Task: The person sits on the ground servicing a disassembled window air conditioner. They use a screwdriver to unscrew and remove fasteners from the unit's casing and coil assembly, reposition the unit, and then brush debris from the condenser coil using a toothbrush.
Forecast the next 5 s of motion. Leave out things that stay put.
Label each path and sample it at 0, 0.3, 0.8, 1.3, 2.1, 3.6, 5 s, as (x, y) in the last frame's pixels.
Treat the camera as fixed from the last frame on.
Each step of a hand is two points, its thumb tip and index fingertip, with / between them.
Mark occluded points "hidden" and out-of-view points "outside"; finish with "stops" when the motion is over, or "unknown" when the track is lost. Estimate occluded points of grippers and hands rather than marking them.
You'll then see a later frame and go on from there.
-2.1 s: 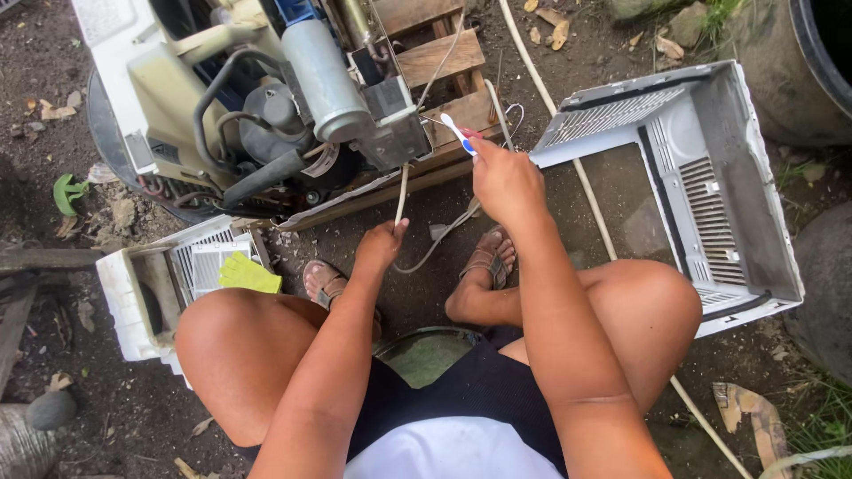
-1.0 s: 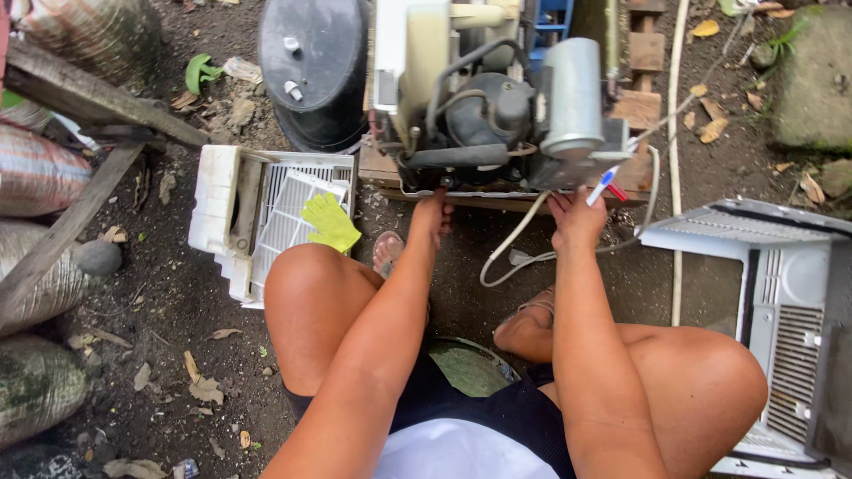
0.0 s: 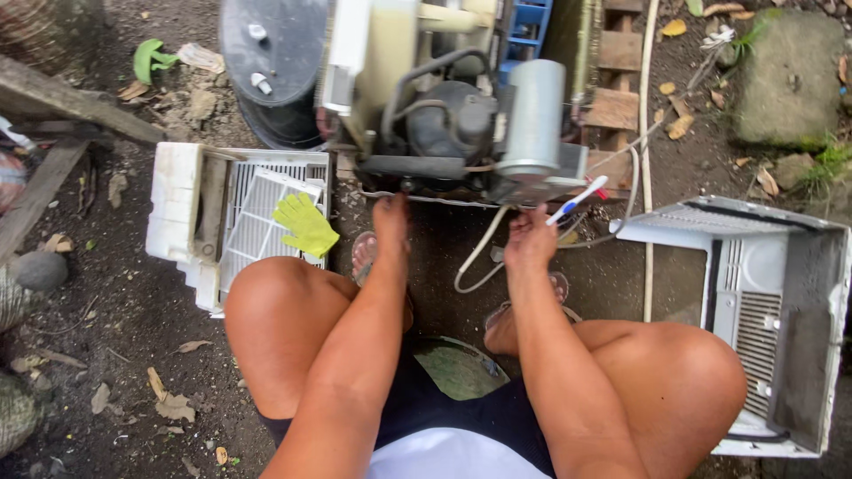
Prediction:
opened window air conditioner unit: (459, 73) (426, 82) (412, 102) stops
blue and white toothbrush: (575, 202) (555, 212) (569, 237) (529, 242) (515, 224) hidden (533, 290)
off-white power cord: (459, 289) (459, 289) (459, 289) (465, 305) (462, 305) (457, 304) (453, 300)
left hand: (404, 179)/(402, 195) (382, 183)/(379, 198) (477, 229)/(473, 235) (478, 231)/(473, 242) (479, 230)/(472, 238) (476, 236)/(470, 240) (469, 247)/(461, 254)
right hand: (546, 194)/(538, 200) (523, 212)/(515, 218) (558, 256)/(560, 244) (514, 272)/(507, 246) (488, 239)/(491, 246) (501, 236)/(509, 214) (514, 280)/(514, 266)

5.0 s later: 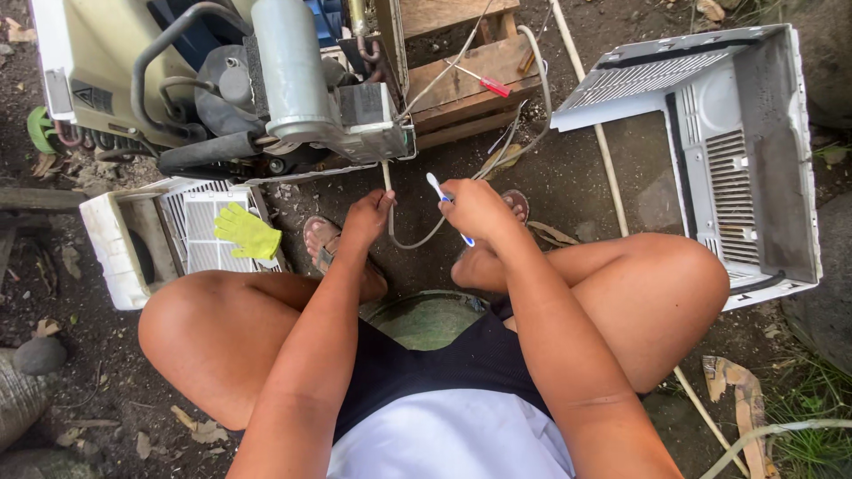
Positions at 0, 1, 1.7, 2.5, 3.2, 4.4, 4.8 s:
blue and white toothbrush: (449, 208) (437, 200) (434, 58) (415, 54) stops
left hand: (394, 188)/(393, 198) (385, 198)/(385, 192) (384, 205)/(388, 196) (416, 223)/(420, 219) (395, 213)/(394, 186) (384, 229)/(390, 218) (390, 234)/(399, 225)
right hand: (438, 205)/(437, 191) (443, 212)/(440, 199) (441, 75)/(434, 32) (467, 145)/(467, 152) (413, 218)/(416, 198) (441, 166)/(446, 159) (434, 185)/(437, 178)

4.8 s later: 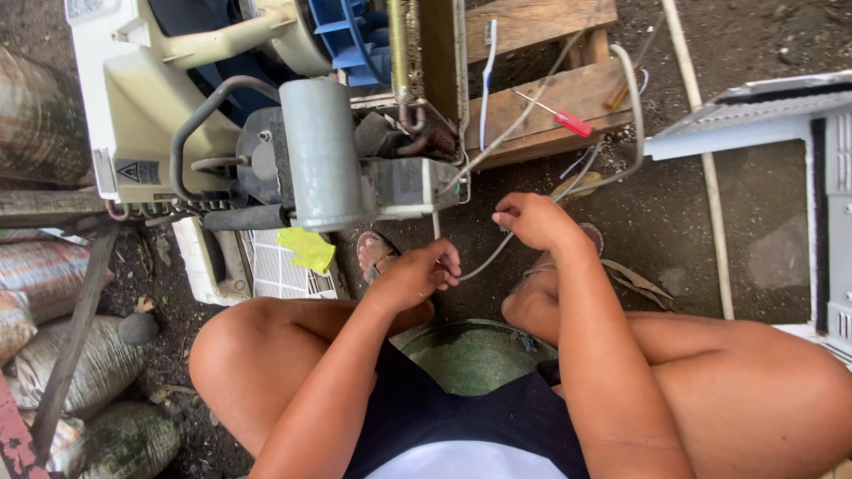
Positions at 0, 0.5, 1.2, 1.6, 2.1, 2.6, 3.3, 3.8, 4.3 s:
red-handled screwdriver: (555, 114) (555, 114) (555, 114) (552, 105) (544, 185) (442, 265) (446, 267) (459, 261) (449, 256)
left hand: (442, 276)/(452, 267) (441, 267)/(452, 256) (447, 240)/(449, 226) (438, 233)/(428, 208) (435, 226)/(415, 204) (431, 220)/(418, 202) (432, 217)/(417, 203) (439, 215)/(425, 200) (446, 205)/(442, 199)
right hand: (497, 220)/(502, 209) (488, 215)/(493, 207) (497, 208)/(507, 202) (555, 122)/(564, 94) (541, 174)/(548, 172) (439, 280)/(444, 275) (444, 277)/(446, 272) (454, 269)/(462, 263) (445, 263)/(448, 262)

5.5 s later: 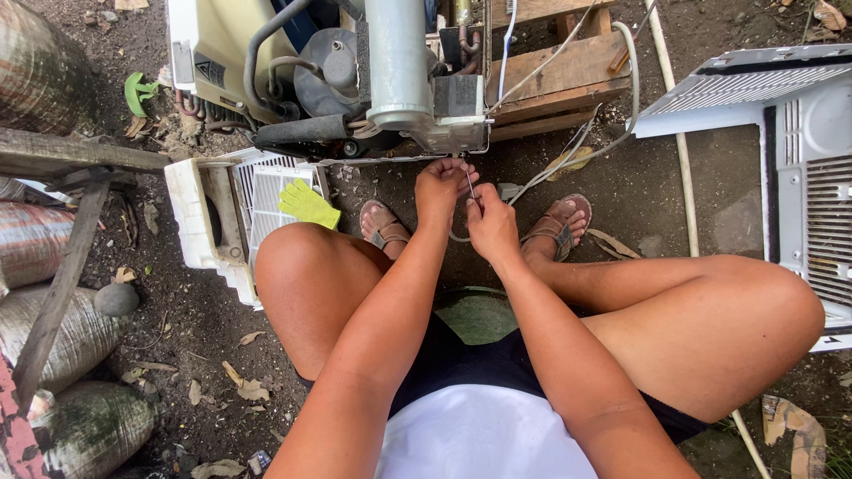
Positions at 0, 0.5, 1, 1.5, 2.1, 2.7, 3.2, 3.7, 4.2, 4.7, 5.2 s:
red-handled screwdriver: (474, 198) (483, 193) (477, 198) (482, 195) (484, 193) (477, 197) (481, 190) (502, 188) (473, 182) (478, 175) (493, 169)
right hand: (470, 201)/(473, 196) (481, 197)/(487, 191) (472, 200)/(479, 196) (481, 198)/(484, 192) (479, 197)/(485, 190) (473, 203)/(474, 178) (476, 197)/(480, 183) (483, 180)/(486, 190) (459, 166)/(466, 154) (462, 153)/(463, 149) (464, 145)/(467, 155)

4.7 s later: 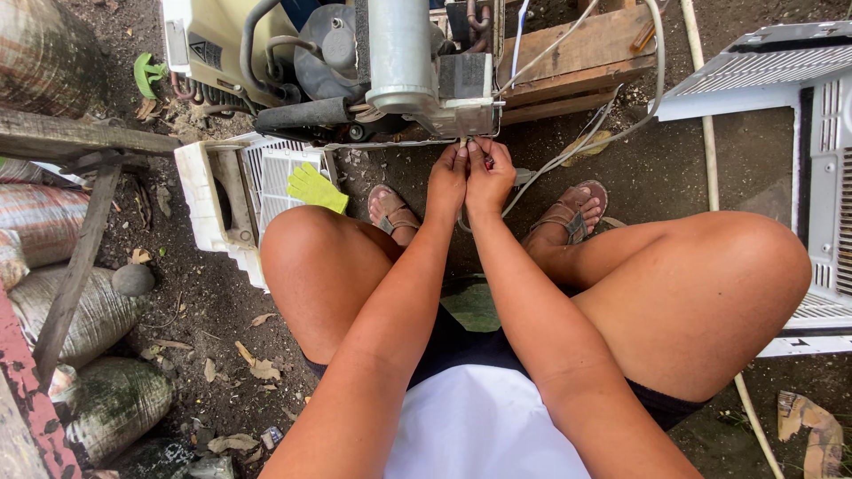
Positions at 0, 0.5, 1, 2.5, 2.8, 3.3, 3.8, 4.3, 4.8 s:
red-handled screwdriver: (489, 160) (504, 154) (509, 144) (476, 179) (478, 178) (476, 176) (475, 178) (473, 182) (481, 178)
left hand: (467, 143)/(476, 143) (467, 143)/(472, 149) (471, 130)/(479, 136) (473, 129)/(482, 133) (474, 128)/(483, 131) (473, 126)/(483, 132) (472, 151)/(467, 158) (478, 149)/(471, 155) (474, 151)/(477, 150)
right hand: (471, 137)/(473, 132) (474, 128)/(478, 139) (473, 133)/(491, 142) (474, 186)/(476, 172) (476, 186)/(477, 173) (476, 179)/(473, 164) (487, 168)/(475, 171) (468, 192)/(472, 189) (479, 180)/(481, 178)

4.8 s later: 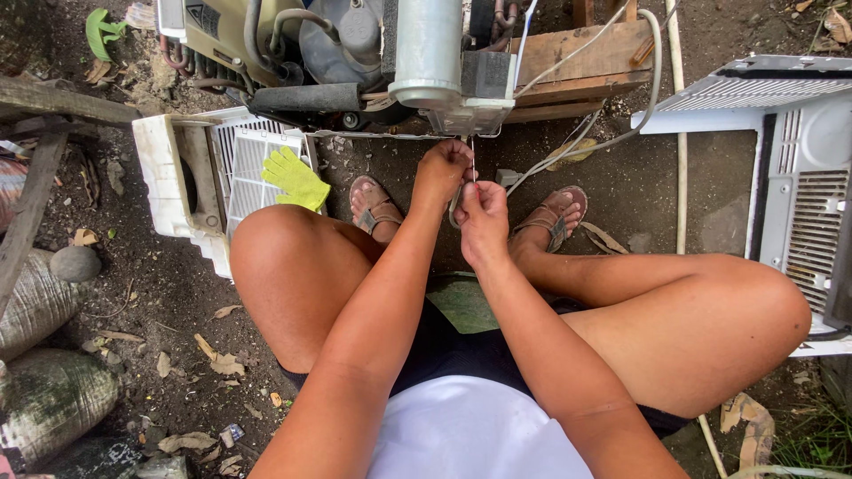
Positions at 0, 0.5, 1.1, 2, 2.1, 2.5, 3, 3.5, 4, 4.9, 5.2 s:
left hand: (469, 152)/(471, 151) (478, 153)/(483, 156) (473, 152)/(479, 153) (476, 147)/(482, 148) (480, 147)/(488, 148) (474, 149)/(480, 153) (472, 148)/(481, 150) (477, 144)/(486, 145) (478, 142)/(486, 145) (471, 142)/(483, 149) (468, 146)/(479, 154)
right hand: (472, 182)/(474, 180) (482, 171)/(469, 194) (473, 184)/(462, 188) (469, 191)/(467, 186) (472, 187)/(462, 185) (467, 185)/(463, 186) (467, 176)/(462, 185) (478, 176)/(469, 185) (478, 182)/(477, 176) (473, 165)/(467, 163) (472, 163)/(470, 178)

